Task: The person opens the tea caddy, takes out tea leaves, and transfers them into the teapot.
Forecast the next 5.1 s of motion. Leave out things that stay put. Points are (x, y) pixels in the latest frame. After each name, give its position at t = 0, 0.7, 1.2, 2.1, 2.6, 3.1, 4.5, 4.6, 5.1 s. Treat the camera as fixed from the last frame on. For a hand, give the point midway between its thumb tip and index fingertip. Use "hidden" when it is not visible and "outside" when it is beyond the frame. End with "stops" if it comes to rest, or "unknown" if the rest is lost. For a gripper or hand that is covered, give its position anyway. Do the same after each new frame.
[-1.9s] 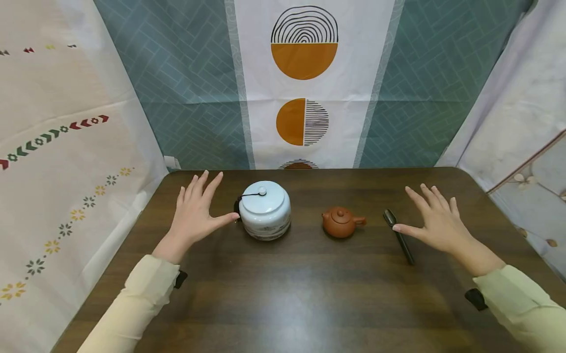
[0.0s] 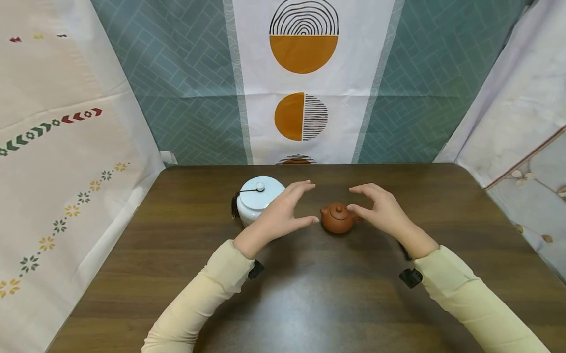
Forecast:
small brown clay teapot lid: (339, 211) (339, 211) (339, 211) (337, 212) (338, 210) (343, 221) (344, 265) stops
left hand: (313, 202) (325, 212) (327, 212) (328, 213) (328, 214) (328, 213) (328, 213) (328, 213) (324, 208)
right hand: (347, 199) (338, 206) (334, 211) (335, 210) (336, 208) (341, 221) (339, 265) (339, 265) (342, 255)

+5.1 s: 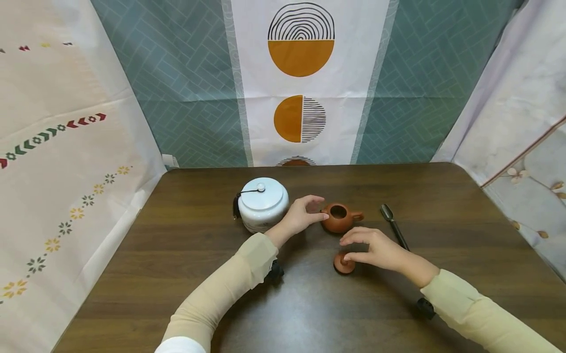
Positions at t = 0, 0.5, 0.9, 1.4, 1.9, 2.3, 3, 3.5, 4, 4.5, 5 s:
left hand: (324, 207) (313, 192) (289, 180) (264, 179) (259, 186) (262, 186) stops
right hand: (341, 253) (337, 228) (316, 211) (295, 199) (281, 197) (274, 198) stops

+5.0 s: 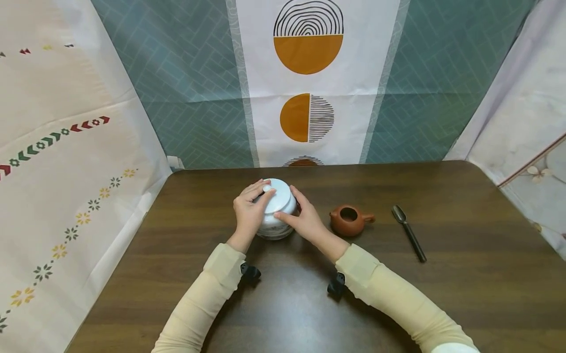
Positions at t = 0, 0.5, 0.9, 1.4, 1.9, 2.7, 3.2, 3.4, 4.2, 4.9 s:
white ceramic tea caddy lid with tassel: (272, 194) (271, 191) (270, 190) (269, 190) (267, 188) (258, 210) (240, 232) (240, 242) (265, 263) (273, 274)
left hand: (271, 187) (267, 184) (265, 184) (265, 182) (264, 180) (255, 202) (239, 225) (240, 235) (268, 259) (276, 270)

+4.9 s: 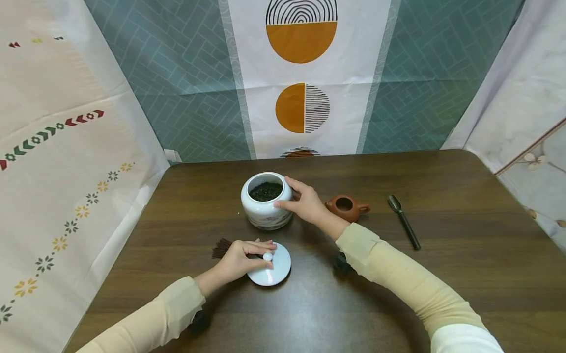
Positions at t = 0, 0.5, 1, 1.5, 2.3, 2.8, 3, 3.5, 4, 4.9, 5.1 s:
left hand: (272, 261) (272, 261) (273, 259) (263, 241) (250, 202) (248, 190) (248, 188) (247, 190) stops
right hand: (277, 189) (277, 189) (278, 189) (289, 184) (339, 186) (371, 198) (381, 203) (398, 216) (405, 227) (410, 235) (413, 234)

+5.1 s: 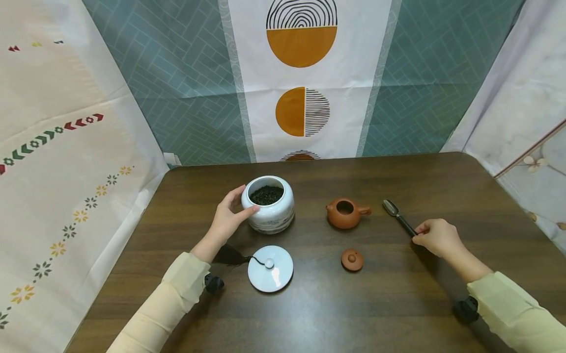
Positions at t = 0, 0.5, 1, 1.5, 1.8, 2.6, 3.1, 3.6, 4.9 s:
dark long-handled tea scoop: (404, 223) (405, 220) (407, 216) (409, 205) (409, 199) (395, 182) (373, 177) (359, 173) (296, 166)
right hand: (414, 237) (418, 229) (419, 220) (419, 211) (420, 205) (420, 186) (407, 176) (391, 168) (317, 154)

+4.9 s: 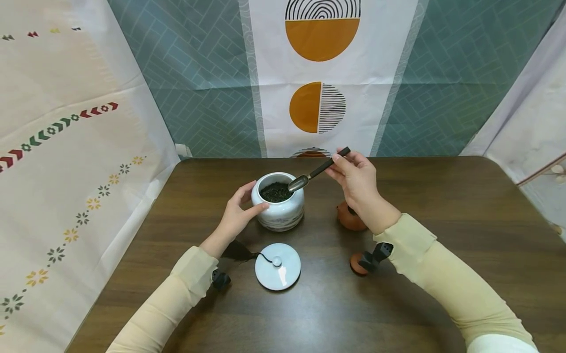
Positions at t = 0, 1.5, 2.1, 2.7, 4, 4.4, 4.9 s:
dark long-handled tea scoop: (320, 169) (286, 177) (284, 179) (288, 179) (295, 182) stops
right hand: (333, 152) (287, 163) (279, 170) (284, 169) (299, 169) (302, 167) (303, 163)

